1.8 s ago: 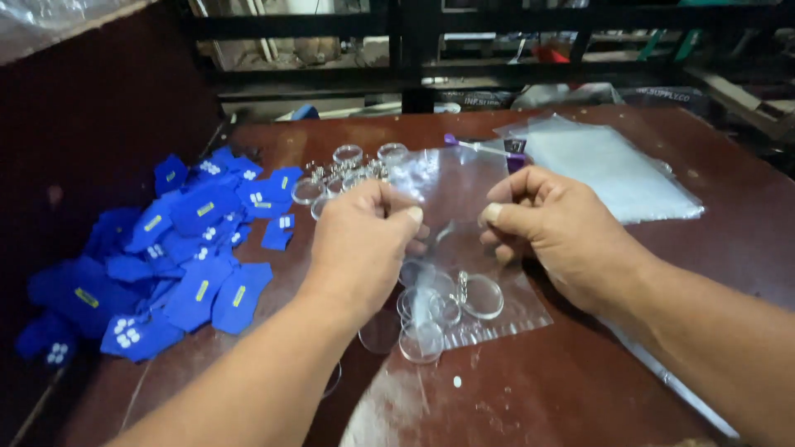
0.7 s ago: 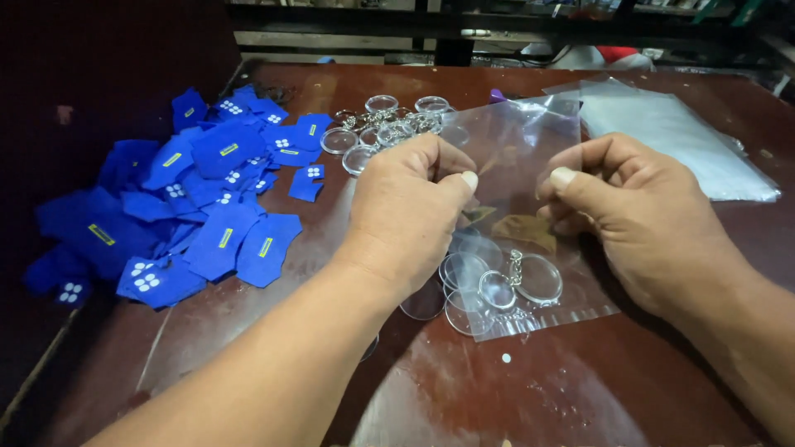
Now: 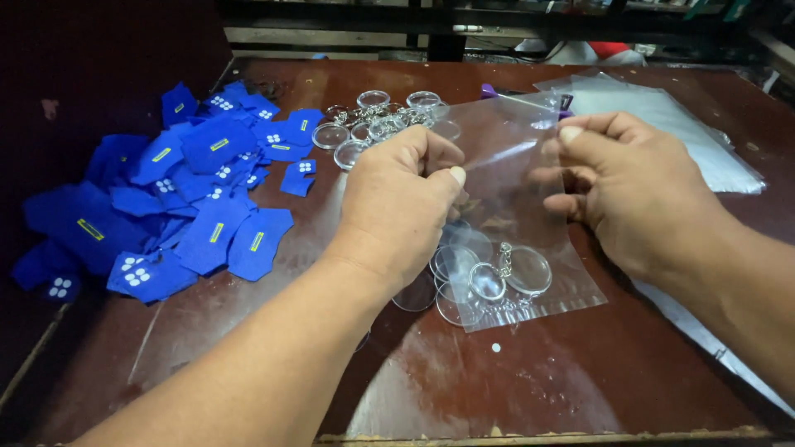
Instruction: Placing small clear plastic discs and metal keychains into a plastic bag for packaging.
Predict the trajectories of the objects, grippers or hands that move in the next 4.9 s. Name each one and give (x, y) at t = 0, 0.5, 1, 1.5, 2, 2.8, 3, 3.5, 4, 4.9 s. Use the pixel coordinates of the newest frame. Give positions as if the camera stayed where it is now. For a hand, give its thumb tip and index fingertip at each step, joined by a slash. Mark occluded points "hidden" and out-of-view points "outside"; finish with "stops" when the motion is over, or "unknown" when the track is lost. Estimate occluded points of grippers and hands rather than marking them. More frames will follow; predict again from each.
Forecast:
clear plastic bag with a keychain inside: (512, 211) (502, 172) (526, 114) (541, 111) (496, 115) (501, 121) (504, 117) (498, 116) (505, 140) (510, 145)
small clear plastic disc: hidden (443, 214) (443, 214) (443, 214) (443, 214) (433, 214) (444, 212) (471, 185) (594, 106) (561, 98)
left hand: (452, 177)/(463, 169) (442, 147)/(446, 148) (476, 91)/(476, 92) (490, 99)/(496, 98) (454, 115)/(454, 117) (462, 120)/(466, 126) (466, 118)/(469, 125) (464, 132)/(465, 135) (465, 140)/(468, 138) (476, 110)/(473, 112)
right hand: (561, 132)/(565, 128) (575, 110)/(584, 92) (444, 254)/(448, 235) (425, 232)/(420, 213) (455, 228)/(432, 213) (436, 249)/(420, 224) (433, 249)/(436, 228) (457, 209)/(453, 214) (581, 115)/(585, 124) (616, 42)/(558, 81)

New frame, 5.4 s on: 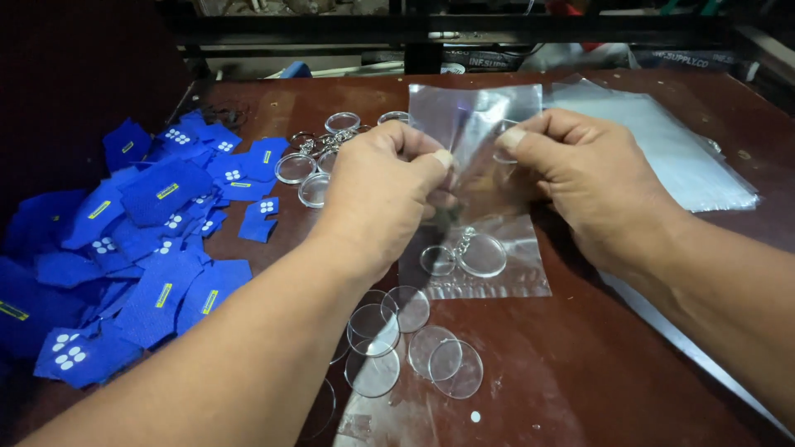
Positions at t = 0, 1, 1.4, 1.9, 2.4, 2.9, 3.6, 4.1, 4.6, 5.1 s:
clear plastic bag with a keychain inside: (476, 192) (479, 204) (472, 194) (475, 190) (469, 178) (470, 183) (469, 209) (470, 213) (467, 213) (465, 226)
small clear plastic disc: (511, 142) (506, 92) (504, 71) (495, 94) (498, 77) (500, 80) (490, 93) (504, 111) (498, 101) (485, 175)
left hand: (447, 161)/(443, 163) (429, 159)/(441, 160) (440, 137)/(439, 130) (449, 119)/(445, 127) (458, 107)/(454, 114) (450, 105)/(449, 112) (431, 144)/(430, 150) (441, 125)/(435, 137) (429, 134)/(431, 140) (412, 152)/(422, 148)
right hand: (500, 139)/(505, 152) (547, 130)/(564, 83) (503, 50)/(522, 50) (487, 78)/(498, 82) (492, 60)/(504, 60) (493, 58)/(506, 67) (477, 90)/(491, 89) (482, 112)/(502, 96) (497, 87)/(506, 88) (479, 172)/(484, 170)

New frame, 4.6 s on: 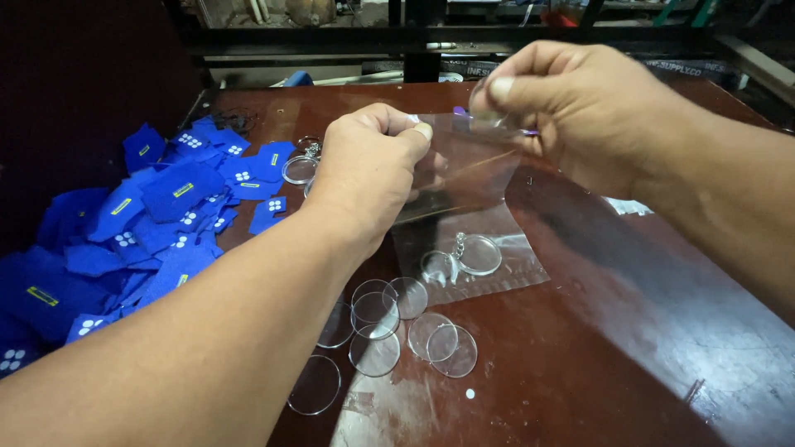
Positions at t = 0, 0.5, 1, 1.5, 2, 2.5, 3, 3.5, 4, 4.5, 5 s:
clear plastic bag with a keychain inside: (462, 205) (461, 217) (464, 211) (462, 212) (444, 210) (454, 202) (464, 144) (436, 155) (435, 154) (436, 160) (441, 164)
small clear plastic disc: (489, 102) (478, 170) (490, 111) (478, 153) (534, 237) stops
left hand: (427, 132)/(428, 138) (411, 150)/(420, 146) (417, 142)/(427, 143) (425, 143)/(433, 136) (396, 134)/(405, 130) (439, 139)/(424, 120) (441, 62)/(438, 43) (410, 126)/(400, 105) (414, 131)/(404, 113) (405, 150)/(406, 132) (408, 160)/(415, 144)
right hand: (488, 89)/(496, 90) (473, 168)/(477, 166) (498, 101)/(498, 100) (470, 140)/(480, 144) (503, 152)/(491, 123) (480, 169)/(484, 128) (523, 173)/(505, 150) (552, 338)/(522, 297) (529, 286)/(516, 273) (533, 263)/(516, 221) (527, 251)/(530, 243)

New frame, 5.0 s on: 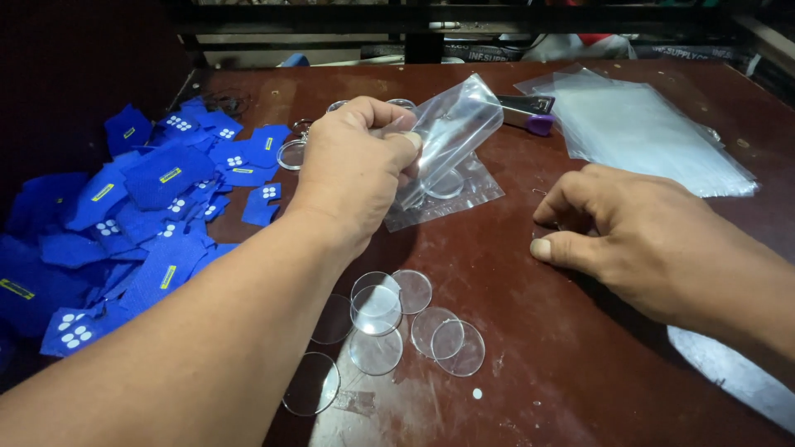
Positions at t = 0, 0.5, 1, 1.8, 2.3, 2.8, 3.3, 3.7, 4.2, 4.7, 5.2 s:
clear plastic bag with a keychain inside: (447, 151) (448, 149) (445, 149) (460, 149) (486, 157) (480, 175) (472, 166) (471, 156) (460, 167) (454, 111) (462, 174)
small clear plastic disc: (547, 232) (532, 192) (528, 127) (508, 132) (534, 147) (528, 162) (515, 148) (511, 123) (507, 134) (505, 181) (532, 219)
left hand: (412, 146)/(419, 129) (410, 143)/(416, 127) (423, 151)/(418, 129) (457, 92)/(452, 59) (358, 117)/(359, 103) (342, 185)/(358, 188) (437, 116)/(382, 94) (437, 186)/(438, 163) (431, 126)/(425, 132) (421, 71)/(413, 78) (413, 110)/(404, 116)
right hand: (537, 244)/(540, 236) (526, 193)/(535, 177) (518, 125)/(536, 123) (496, 130)/(517, 131) (523, 142)/(539, 140) (510, 164)/(525, 159) (508, 147)/(517, 144) (505, 120)/(512, 117) (495, 127)/(501, 130) (502, 177)/(501, 176) (517, 221)/(524, 225)

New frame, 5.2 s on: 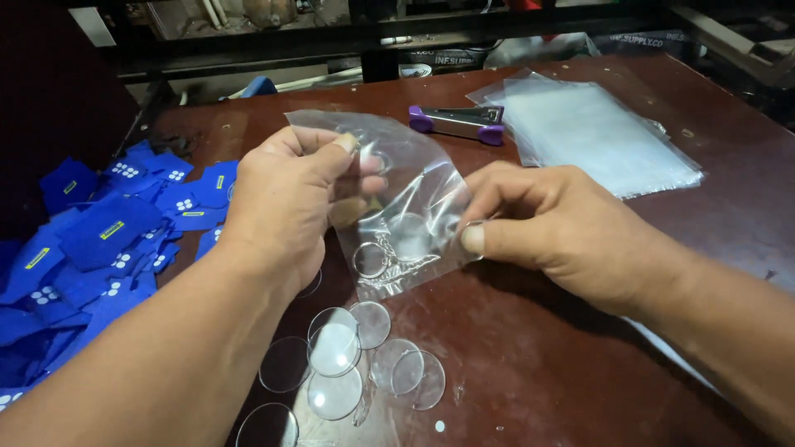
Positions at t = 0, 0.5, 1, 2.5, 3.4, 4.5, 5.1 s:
clear plastic bag with a keychain inside: (404, 199) (402, 156) (399, 209) (400, 209) (397, 208) (402, 210) (385, 179)
small clear plastic disc: (476, 240) (507, 185) (486, 189) (440, 56) (404, 109) (387, 130) (401, 78)
left hand: (349, 138)/(340, 146) (366, 144)/(367, 136) (362, 166)/(367, 168) (356, 158)/(360, 168) (358, 162)/(363, 167) (362, 165)/(366, 156) (351, 99)/(346, 109)
right hand: (463, 241)/(470, 245) (508, 170)/(515, 176) (487, 175)/(493, 181) (452, 52)/(469, 56) (412, 102)/(424, 108) (395, 122)/(401, 123) (412, 69)/(413, 66)

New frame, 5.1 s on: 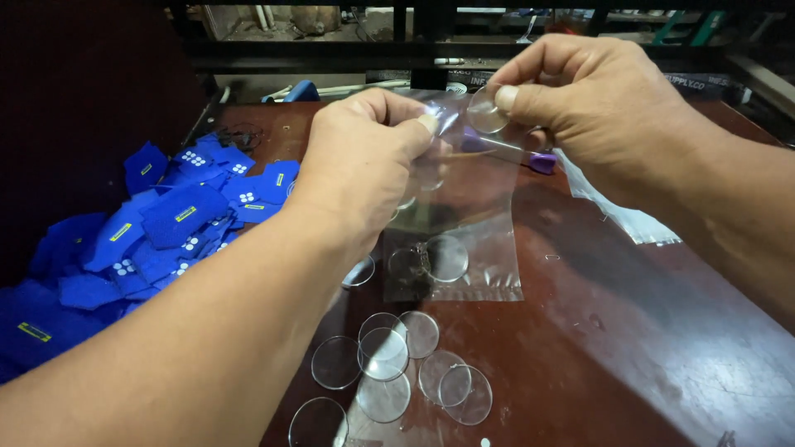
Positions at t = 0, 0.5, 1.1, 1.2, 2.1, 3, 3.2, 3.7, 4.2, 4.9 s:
clear plastic bag with a keychain inside: (456, 199) (462, 190) (469, 184) (468, 184) (469, 190) (459, 199) (459, 200) (453, 198) (442, 204) (441, 206)
small clear plastic disc: (489, 108) (500, 86) (517, 48) (506, 58) (503, 88) (496, 227) (496, 227) (496, 227) (496, 227) hidden
left hand: (434, 121)/(431, 130) (434, 107)/(435, 116) (443, 107)/(444, 119) (443, 105)/(441, 121) (442, 120)/(439, 136) (431, 136)/(433, 136) (419, 132)/(422, 135) (415, 119)/(416, 131) (414, 134)/(415, 144) (410, 154)/(412, 153)
right hand: (492, 100)/(495, 97) (507, 84)/(500, 71) (514, 32)/(516, 38) (512, 38)/(513, 39) (506, 60)/(509, 70) (504, 170)/(505, 181) (530, 193)/(522, 187) (507, 305)/(479, 261) (491, 265)/(486, 246) (501, 255)/(503, 238)

